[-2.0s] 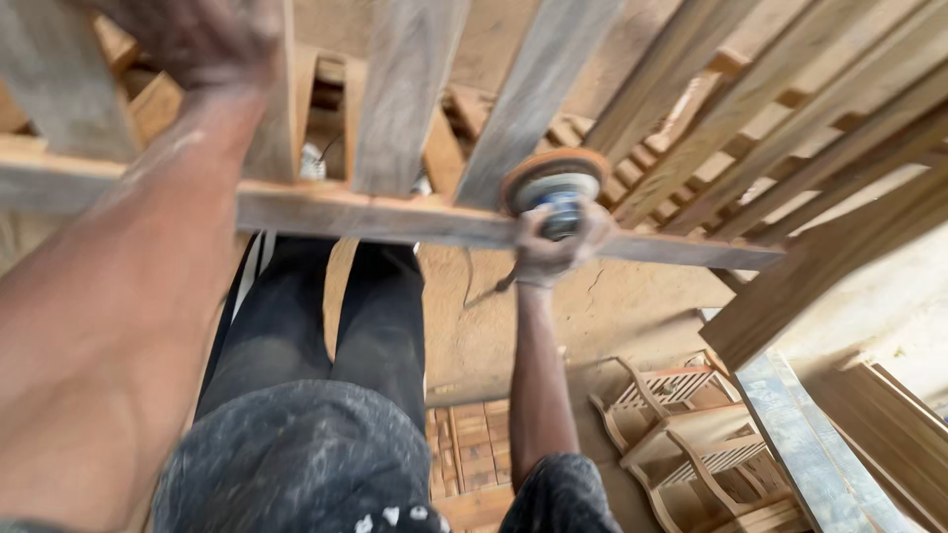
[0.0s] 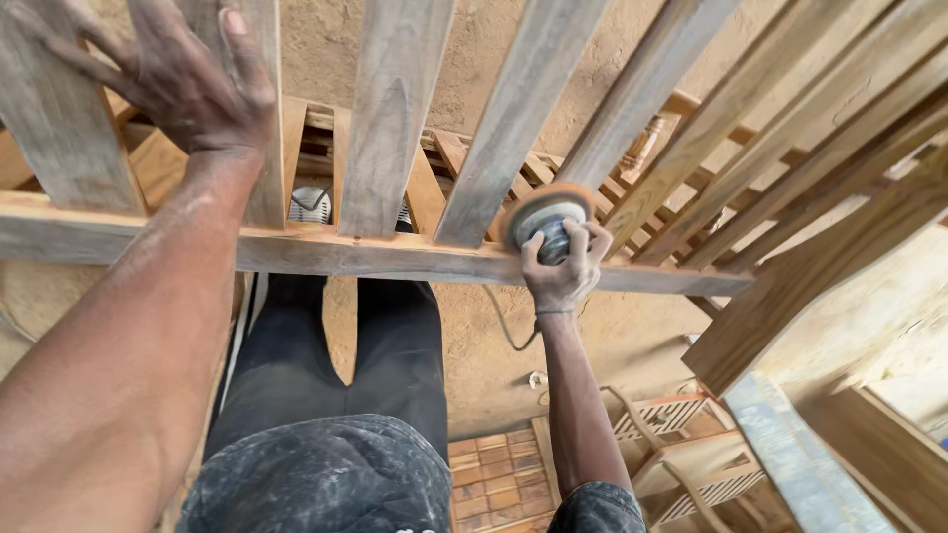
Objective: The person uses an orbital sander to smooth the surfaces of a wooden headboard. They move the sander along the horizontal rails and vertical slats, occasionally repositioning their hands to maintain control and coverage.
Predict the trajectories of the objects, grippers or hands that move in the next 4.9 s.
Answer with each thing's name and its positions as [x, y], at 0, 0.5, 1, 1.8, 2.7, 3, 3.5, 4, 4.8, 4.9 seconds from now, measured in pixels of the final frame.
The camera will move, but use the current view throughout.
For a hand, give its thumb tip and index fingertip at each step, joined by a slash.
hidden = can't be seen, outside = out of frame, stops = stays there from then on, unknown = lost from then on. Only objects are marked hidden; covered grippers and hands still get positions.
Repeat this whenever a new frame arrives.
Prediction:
corded orbital sander with orange disc: [550, 228] [622, 101] [660, 73] [706, 44] outside outside outside outside outside outside
left hand: [230, 16]/outside [225, 25]/outside [205, 26]/[161, 7] [211, 20]/outside [283, 37]/outside [279, 37]/outside [292, 44]/outside [295, 46]/outside [272, 47]/outside [271, 53]/outside
right hand: [546, 232]/[568, 217] [646, 91]/[703, 69] [658, 78]/[697, 57] [692, 50]/[722, 28] outside outside outside outside outside outside

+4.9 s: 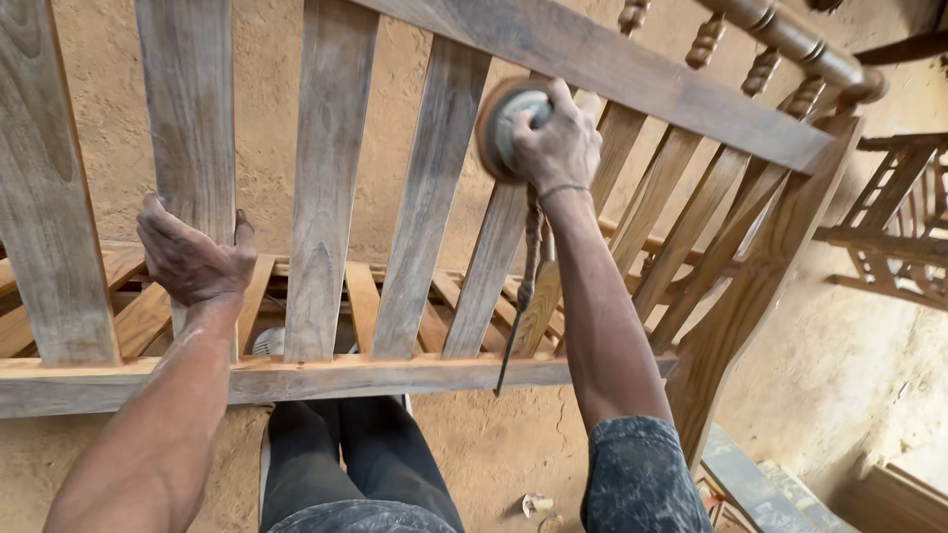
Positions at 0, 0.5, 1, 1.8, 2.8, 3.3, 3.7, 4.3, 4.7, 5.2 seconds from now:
corded orbital sander with orange disc: [520, 127] [555, 137] [548, 171] [537, 201] [524, 108] [473, 293] [499, 333] [498, 347] [566, 153] [467, 317]
left hand: [237, 226]/[156, 200] [256, 216]/[174, 195] [252, 218]/[171, 195] [230, 210]/[140, 189] [241, 207]/[151, 181] unknown
right hand: [526, 114]/[544, 99] [563, 131]/[582, 123] [553, 164]/[572, 147] [537, 202]/[558, 183] [522, 115]/[536, 81] [462, 311]/[463, 291] [496, 339]/[516, 324] [503, 347]/[519, 334] [580, 162]/[595, 151] [458, 327]/[475, 308]

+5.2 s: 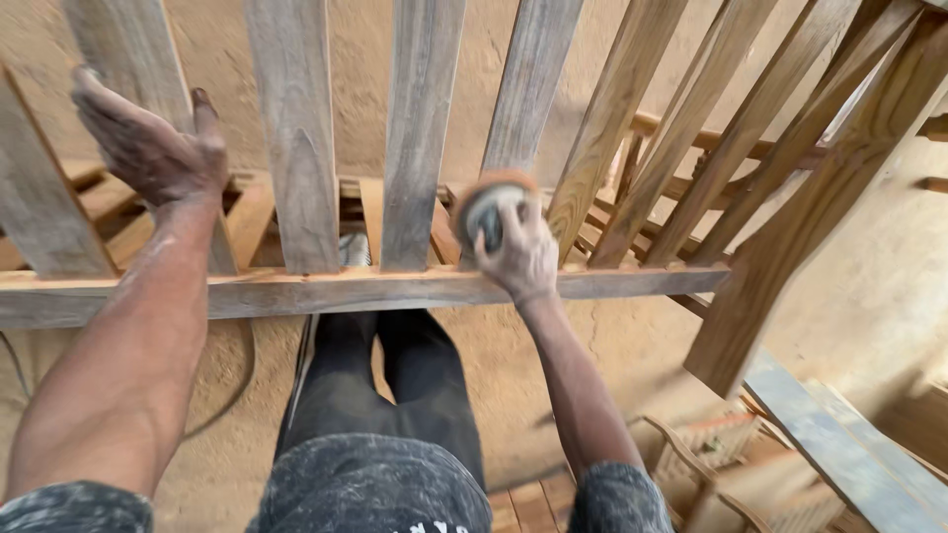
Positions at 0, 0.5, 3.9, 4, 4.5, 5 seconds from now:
corded orbital sander with orange disc: [496, 216] [571, 246] [583, 250] [588, 234] [622, 103] [668, 61]
left hand: [194, 101]/[56, 52] [381, 117]/[259, 71] unknown
right hand: [487, 229]/[505, 205] [557, 251]/[595, 242] [568, 250]/[598, 248] [579, 235]/[610, 233] [615, 109]/[662, 92] [660, 61]/[715, 42]

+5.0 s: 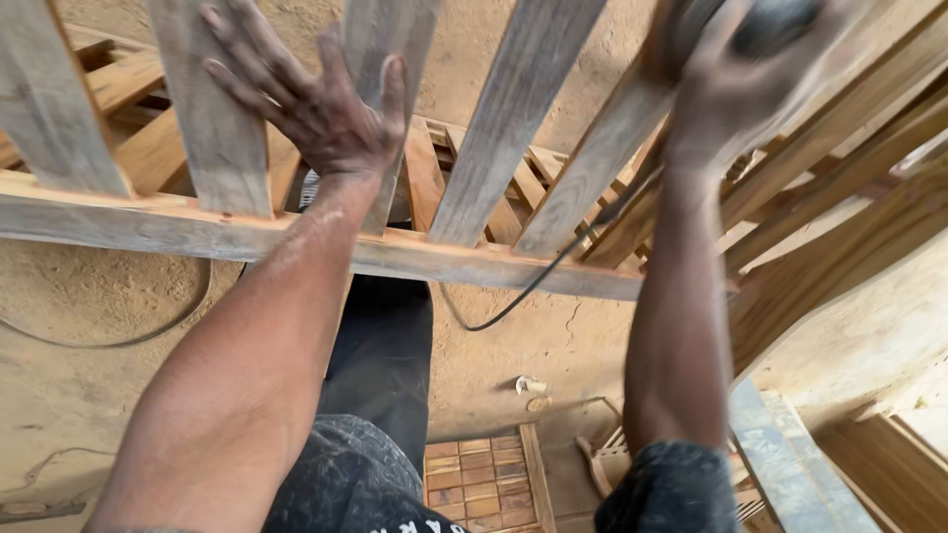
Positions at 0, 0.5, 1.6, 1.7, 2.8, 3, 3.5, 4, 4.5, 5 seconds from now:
corded orbital sander with orange disc: [748, 21] [629, 149] [586, 197] [613, 123] [665, 87] outside outside outside outside outside
left hand: [384, 53]/[327, 4] [376, 61]/[307, 3] [377, 72]/[332, 59] [384, 72]/[330, 57] [397, 76]/[339, 50] [393, 84]/[345, 56] [387, 90]/[339, 68] [367, 89]/[299, 47] [365, 80]/[309, 67] [360, 81]/[305, 68]
right hand: [737, 18]/[821, 4] [625, 165]/[671, 156] [578, 191]/[622, 168] [611, 130]/[687, 84] [667, 87]/[709, 62] outside outside outside outside outside

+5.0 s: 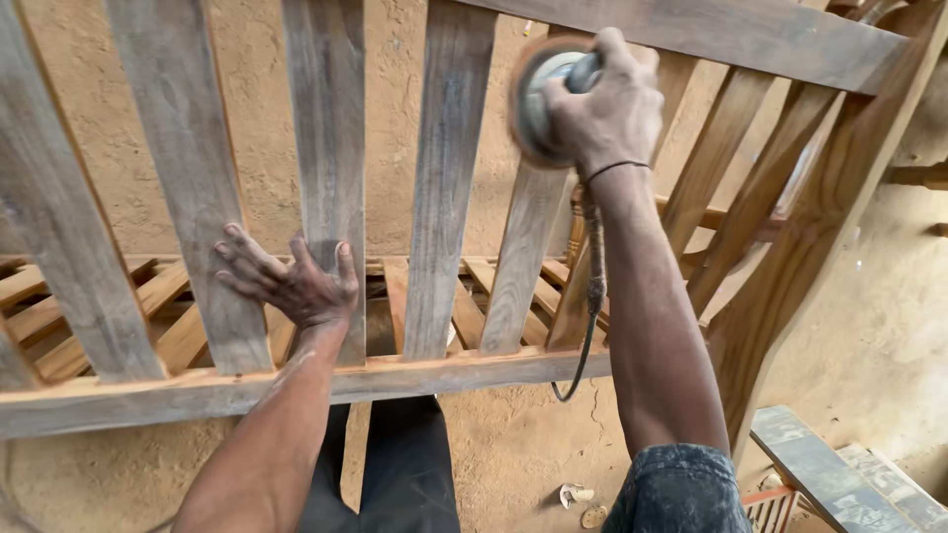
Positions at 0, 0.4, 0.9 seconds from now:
corded orbital sander with orange disc: [560, 96] [601, 113] [524, 86]
left hand: [338, 243]/[299, 242] [342, 243]/[299, 238] [325, 237]/[279, 239]
right hand: [556, 86]/[591, 59] [605, 91]/[640, 71] [522, 94]/[547, 62]

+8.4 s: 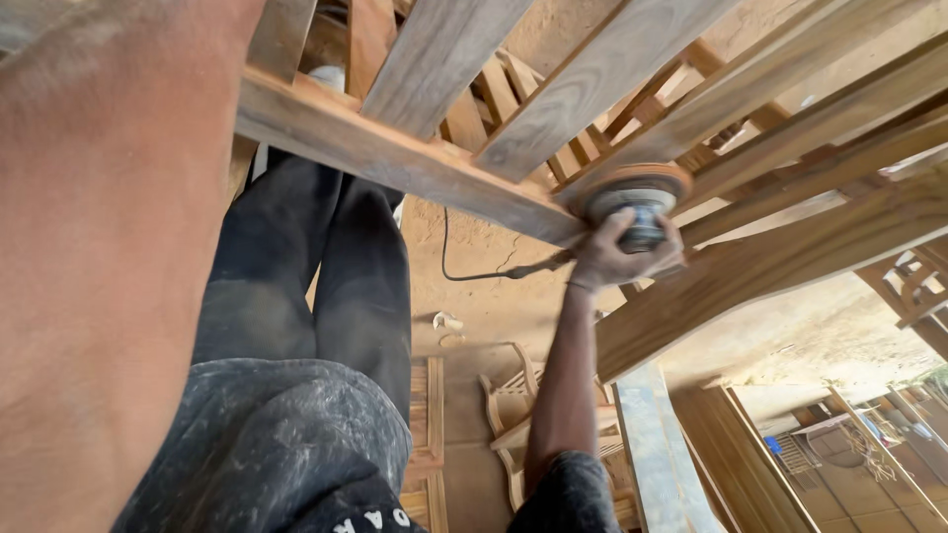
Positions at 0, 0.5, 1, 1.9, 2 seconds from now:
corded orbital sander with orange disc: [634, 210] [784, 101] [598, 185] [836, 12] outside
right hand: [628, 208]/[658, 215] [806, 97]/[884, 114] [596, 185]/[631, 171] unknown

